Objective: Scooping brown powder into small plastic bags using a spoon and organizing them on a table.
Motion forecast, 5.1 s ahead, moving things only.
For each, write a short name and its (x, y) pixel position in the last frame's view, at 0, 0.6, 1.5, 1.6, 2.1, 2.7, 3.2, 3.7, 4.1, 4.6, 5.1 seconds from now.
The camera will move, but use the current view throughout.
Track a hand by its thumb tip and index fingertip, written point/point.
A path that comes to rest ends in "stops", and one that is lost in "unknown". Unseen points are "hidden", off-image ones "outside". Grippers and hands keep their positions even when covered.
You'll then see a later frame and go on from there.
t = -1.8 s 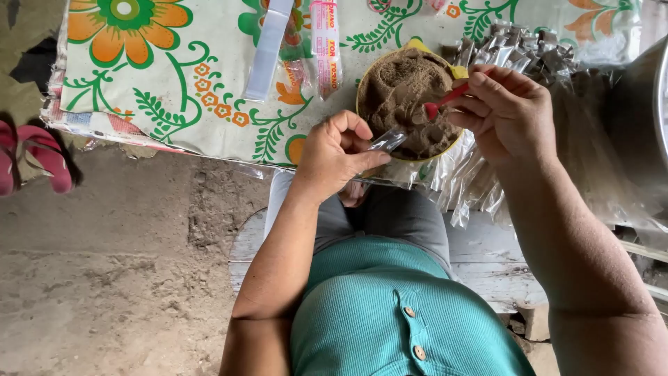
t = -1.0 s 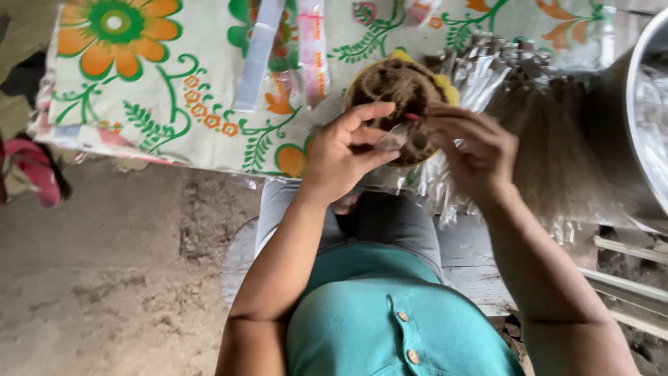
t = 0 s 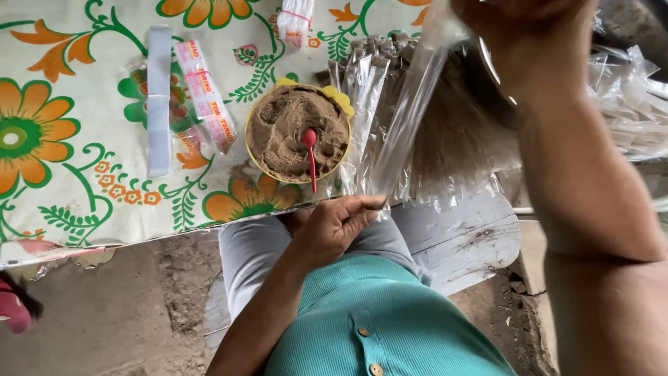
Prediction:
narrow clear plastic bag with powder: (411, 104) (399, 131) hidden hidden hidden hidden hidden hidden hidden hidden hidden
bundle of empty clear plastic bags: (159, 100) (159, 100) (159, 100) (159, 100) (159, 100) (151, 107) (172, 160) (278, 213) (288, 215) (292, 222) (280, 226)
left hand: (376, 216)/(385, 199) (379, 207)/(380, 176) (269, 242)/(267, 238) (273, 242)/(273, 238) (166, 146)/(137, 130) (156, 117)/(154, 109) (156, 128)/(154, 108) (268, 195)/(295, 184) (261, 184)/(286, 149) (275, 187)/(296, 167) (199, 191)/(210, 189)
right hand: (462, 2)/(509, 16) (411, 201)/(404, 196) (401, 181)/(409, 160) (386, 185)/(392, 169) (431, 169)/(436, 164) (445, 186)/(456, 178) (384, 199)/(377, 166) (321, 256)/(325, 273) (344, 283)/(333, 288) (344, 270)/(332, 280) (361, 218)/(363, 224)

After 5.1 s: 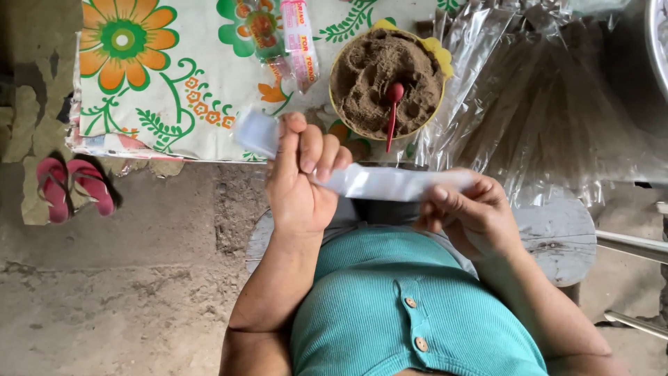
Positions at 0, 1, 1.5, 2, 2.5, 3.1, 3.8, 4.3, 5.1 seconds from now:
bundle of empty clear plastic bags: (353, 180) (380, 226) (387, 227) (385, 221) (379, 220) (362, 179) (344, 176) (358, 172) (368, 171)
left hand: (288, 126)/(300, 126) (395, 193)/(402, 222) (401, 186)/(406, 199) (394, 165)/(401, 200) (398, 168)/(397, 202) (368, 169)/(386, 155) (367, 162)/(371, 160) (394, 181)/(389, 180) (395, 190)/(387, 195)
right hand: (435, 192)/(436, 199) (467, 206)/(466, 140) (450, 168)/(468, 174) (378, 225)/(387, 229) (370, 237)/(373, 237) (359, 241)/(360, 233) (360, 253)/(357, 196) (405, 154)/(409, 121) (400, 161)/(400, 121)

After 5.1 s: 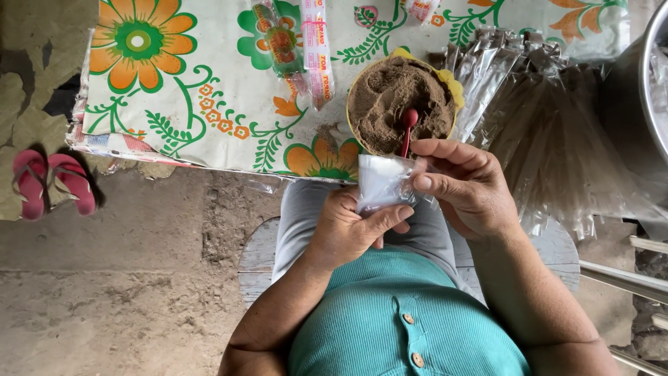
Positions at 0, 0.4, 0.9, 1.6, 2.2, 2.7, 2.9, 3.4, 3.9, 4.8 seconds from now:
bundle of empty clear plastic bags: (383, 190) (400, 201) (475, 210) (432, 256) (520, 190) (422, 248) (387, 238) (477, 254) (441, 208) (304, 163)
yellow bowl of brown powder: (402, 107) (402, 107) (402, 107) (402, 107) (402, 107) (402, 107) (402, 107) (402, 107) (402, 107) (382, 110)
left hand: (413, 211)/(405, 216) (420, 235)/(420, 232) (409, 232)/(423, 239) (408, 213)/(416, 196) (407, 193)/(406, 205) (426, 187)/(439, 214) (382, 165)/(384, 196) (465, 256)/(486, 258) (472, 195)/(505, 209) (316, 144)/(345, 141)
right hand: (416, 183)/(417, 145) (395, 241)/(370, 213) (596, 131)/(574, 183) (439, 304)/(415, 287) outside/(659, 205) (452, 370)/(425, 359) (433, 367)/(424, 317) (508, 184)/(518, 160) (565, 175)/(587, 146) (448, 113)/(441, 78)

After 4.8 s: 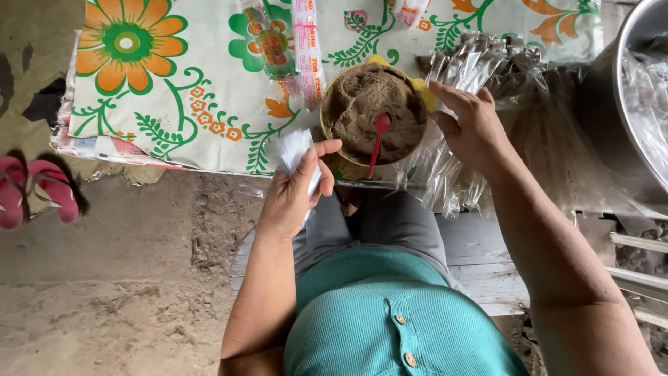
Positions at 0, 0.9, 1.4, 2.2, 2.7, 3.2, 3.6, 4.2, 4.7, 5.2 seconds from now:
bundle of empty clear plastic bags: (299, 167) (392, 192) (401, 186) (389, 185) (383, 187) (382, 189) (376, 181) (372, 183) (351, 186) (259, 191)
single empty clear plastic bag: hidden hidden hidden hidden hidden hidden hidden hidden (396, 183) (379, 203)
left hand: (310, 148)/(338, 145) (412, 203)/(420, 182) (421, 196)/(431, 180) (418, 184)/(410, 223) (405, 198)/(416, 178) (402, 198)/(425, 188) (398, 191)/(418, 178) (404, 193)/(417, 175) (395, 205)/(392, 164) (242, 156)/(275, 176)
right hand: (437, 117)/(430, 84) (508, 142)/(520, 122) (574, 125)/(581, 114) (430, 162)/(447, 129) (413, 198)/(414, 176) (441, 80)/(435, 49) (438, 112)/(436, 81) (438, 207)/(426, 149) (399, 189)/(396, 160) (403, 178)/(409, 181)

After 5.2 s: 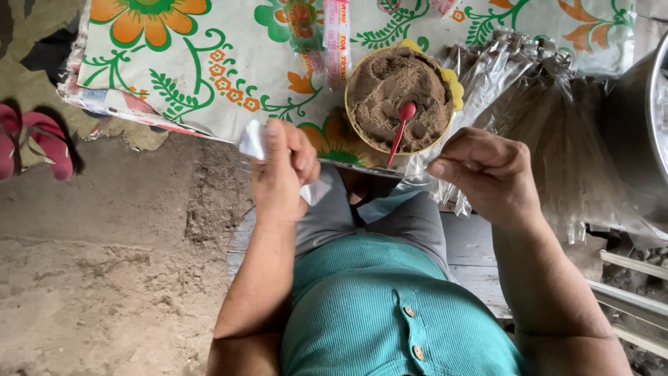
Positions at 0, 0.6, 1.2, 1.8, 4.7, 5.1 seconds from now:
bundle of empty clear plastic bags: (280, 162) (371, 174) (374, 180) (357, 178) (449, 234) outside
single empty clear plastic bag: (402, 188) (397, 175) (407, 173) (412, 167) hidden hidden
left hand: (266, 122)/(297, 148) (419, 190)/(411, 184) (422, 179)/(420, 169) (416, 181)/(401, 181) (452, 235)/(447, 231) (433, 202)/(424, 225)
right hand: (431, 165)/(437, 168) (405, 171)/(411, 168) (424, 159)/(415, 149) (441, 171)/(420, 126) (485, 260)/(443, 237) outside

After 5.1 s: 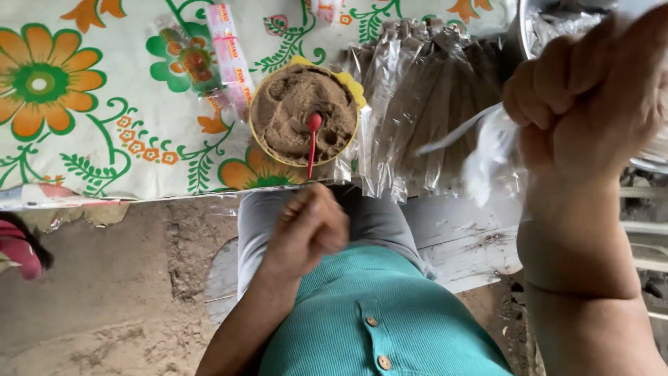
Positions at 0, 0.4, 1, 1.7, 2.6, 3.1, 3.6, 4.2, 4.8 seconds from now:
small red plastic spoon: (313, 139) (313, 139) (313, 139) (313, 139) (313, 139) (313, 139) (313, 139) (313, 139) (313, 119)
bundle of empty clear plastic bags: (511, 131) (379, 257) (324, 214) (322, 214) (248, 193) (276, 186) (278, 179) (258, 175) (221, 177)
single empty clear plastic bag: hidden hidden hidden (342, 189) (300, 193) (309, 182) (314, 180) (305, 173) (265, 164)
left hand: (329, 204)/(334, 226) (368, 166)/(404, 181) (314, 162)/(334, 161) (322, 170)/(341, 181) (300, 213)/(292, 165) (318, 198)/(315, 181) (319, 194)/(320, 188) (303, 190)/(288, 187) (273, 177)/(259, 167)
right hand: (659, 38)/(581, 90) (375, 353)/(371, 317) (431, 254)/(396, 237) (356, 178)/(357, 177) (313, 182)/(320, 178) (308, 170)/(313, 168) (319, 168)/(329, 167) (320, 160)/(324, 163) (321, 127)/(311, 128)

